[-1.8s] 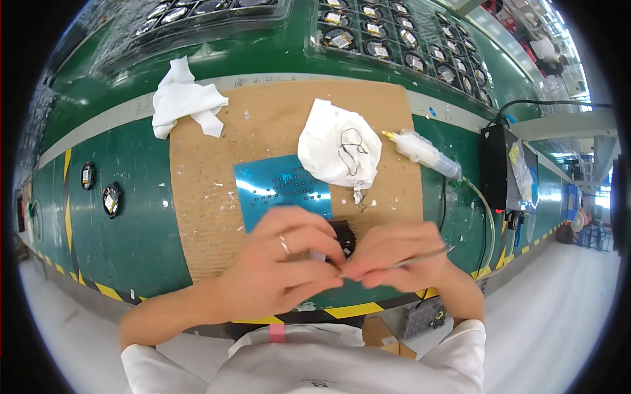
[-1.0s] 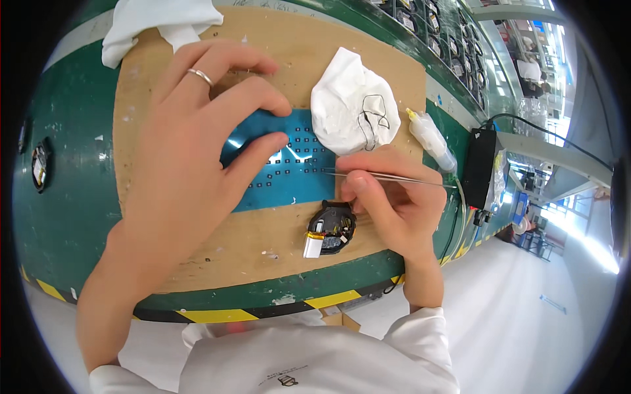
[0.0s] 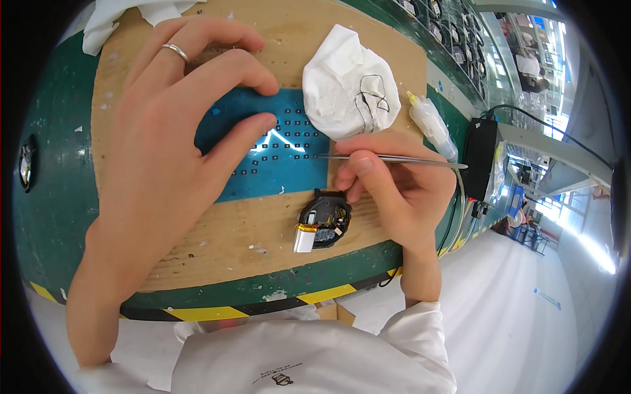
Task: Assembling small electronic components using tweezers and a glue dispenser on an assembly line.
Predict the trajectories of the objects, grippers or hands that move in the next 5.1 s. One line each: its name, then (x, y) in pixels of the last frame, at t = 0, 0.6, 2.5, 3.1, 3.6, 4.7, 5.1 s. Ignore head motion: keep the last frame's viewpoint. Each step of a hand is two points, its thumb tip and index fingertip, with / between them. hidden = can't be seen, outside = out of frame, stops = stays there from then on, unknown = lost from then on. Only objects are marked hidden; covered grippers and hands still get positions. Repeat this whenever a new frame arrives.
metal tweezers: (392, 159) (388, 166) (402, 215) (400, 219) (397, 220) (403, 239) (435, 279)
black watch casing with silver battery: (324, 220) (324, 220) (338, 231) (327, 223) (320, 226) (320, 227) (341, 224)
right hand: (349, 159)/(339, 149) (347, 163)/(338, 151) (358, 217)/(358, 202) (349, 213)/(357, 206) (346, 214)/(354, 208) (341, 233)/(350, 212) (382, 257)/(378, 230)

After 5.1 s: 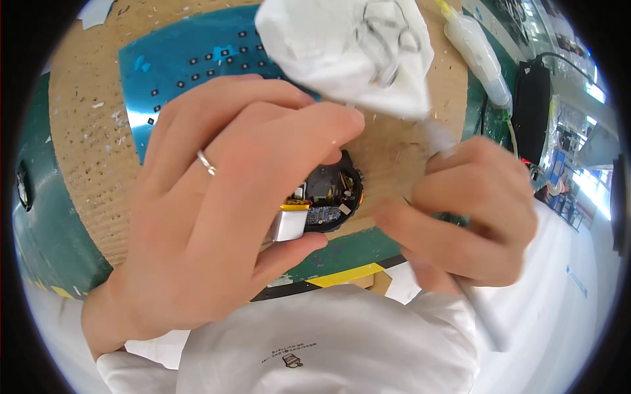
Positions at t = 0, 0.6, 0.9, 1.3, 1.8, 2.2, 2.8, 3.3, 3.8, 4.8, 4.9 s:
metal tweezers: (473, 300) (326, 262) (387, 223) (463, 165) (196, 58) (66, 73) stops
white wipe with black squiggles: (350, 51) (350, 51) (350, 51) (313, 5) (304, 17) (316, 1) stops
glue dispenser syringe: (478, 57) (478, 57) (478, 57) (478, 57) (478, 57) (478, 57) (500, 69) hidden hidden hidden hidden
black watch casing with silver battery: (325, 194) (304, 208) (312, 198) (301, 188) (290, 190) (298, 186) (298, 201) stops
left hand: (298, 221)/(345, 110) (289, 216)/(307, 137) (291, 220)/(307, 153) (277, 223)/(278, 179) (276, 226)/(273, 191) (295, 222)/(282, 188) (275, 164)/(259, 99) (261, 137)/(242, 93) (378, 137)/(402, 119) (98, 112)/(103, 70) (125, 77)/(130, 32)
right hand: (396, 247)/(385, 206) (373, 225)/(333, 170) (405, 222)/(364, 171) (429, 113)/(377, 55) (377, 112)/(385, 61) (465, 88)/(480, 54) (479, 95)/(488, 54) (535, 97)/(567, 70) unknown

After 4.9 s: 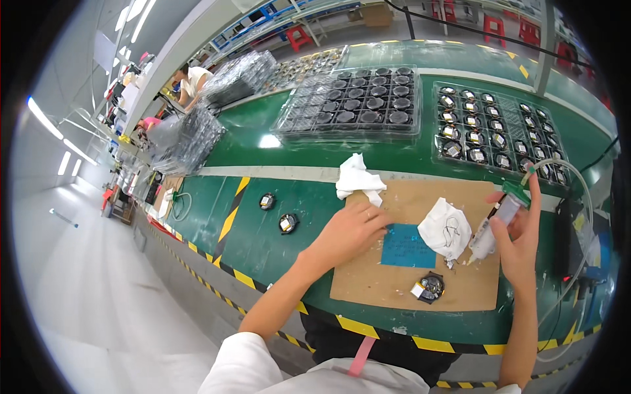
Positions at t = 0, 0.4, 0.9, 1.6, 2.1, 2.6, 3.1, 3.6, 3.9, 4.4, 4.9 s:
white wipe with black squiggles: (445, 229) (443, 228) (446, 232) (460, 238) (468, 234) (460, 257) (458, 252) (452, 249) (453, 249) (454, 254) (455, 262)
glue dispenser syringe: (496, 225) (495, 204) (475, 212) (489, 206) (504, 208) (512, 224) (511, 233) (505, 236) (503, 247) (505, 256) (507, 247)
left hand: (381, 233)/(388, 220) (425, 228)/(420, 214) (424, 230)/(418, 223) (447, 235)/(443, 226) (455, 228)/(447, 219) (456, 245)/(436, 234) (453, 236)/(447, 226) (449, 243)/(428, 233) (448, 239)/(426, 232) (444, 232)/(445, 224) (451, 244)/(449, 245)
right hand: (498, 218)/(530, 169) (483, 203)/(531, 174) (470, 213)/(508, 181) (506, 191)/(523, 169) (521, 213)/(532, 202) (512, 224)/(509, 206) (503, 232)/(506, 208) (493, 238)/(499, 215) (487, 248)/(498, 222) (485, 260)/(500, 228) (500, 252)/(509, 222)

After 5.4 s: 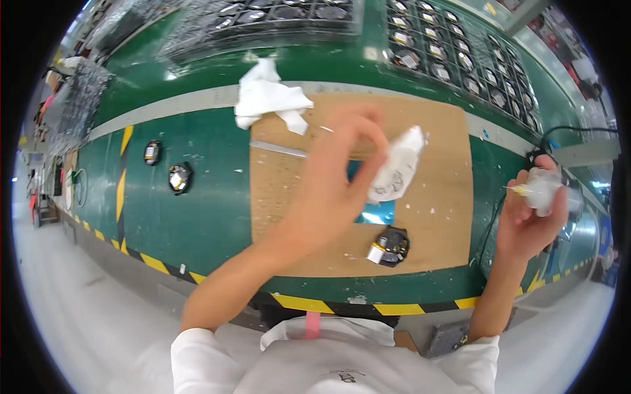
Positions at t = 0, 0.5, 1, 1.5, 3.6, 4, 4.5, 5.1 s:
white wipe with black squiggles: (397, 167) (376, 143) stops
glue dispenser syringe: (547, 193) (476, 267) (466, 249) (460, 244) (449, 238) (446, 234) hidden hidden
left hand: (383, 158)/(380, 140) (381, 273)/(412, 232) (388, 258)/(391, 230) (389, 256)/(390, 231) (366, 252)/(381, 225) (364, 248)/(390, 217) unknown
right hand: (559, 190)/(533, 158) (444, 276)/(444, 240) (432, 256)/(439, 226) (420, 255)/(430, 224) (431, 256)/(440, 222) (430, 246)/(439, 213) unknown

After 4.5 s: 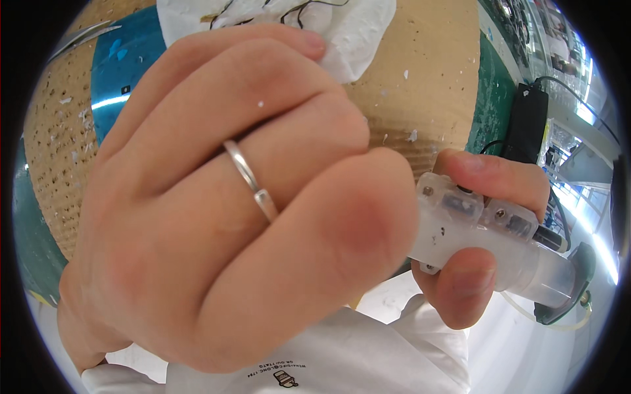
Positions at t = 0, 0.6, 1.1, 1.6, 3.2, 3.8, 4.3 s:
glue dispenser syringe: hidden hidden hidden hidden (489, 244) (455, 197) (444, 178)
black watch casing with silver battery: hidden hidden hidden hidden hidden (329, 233) (328, 216)

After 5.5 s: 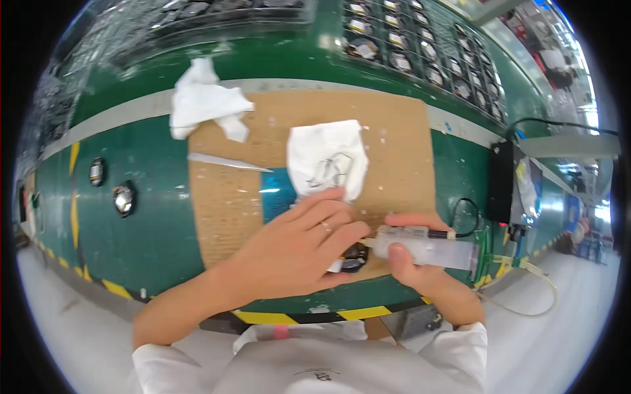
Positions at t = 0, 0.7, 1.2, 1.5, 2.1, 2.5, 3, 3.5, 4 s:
glue dispenser syringe: (426, 248) (430, 256) stops
right hand: (381, 255)/(389, 222) (380, 261)/(393, 227) (380, 263)/(394, 228) (382, 267)/(394, 230) (385, 271)/(395, 230) (384, 272)/(395, 231) (383, 270)/(397, 231) (387, 268)/(400, 229) (387, 268)/(397, 227)

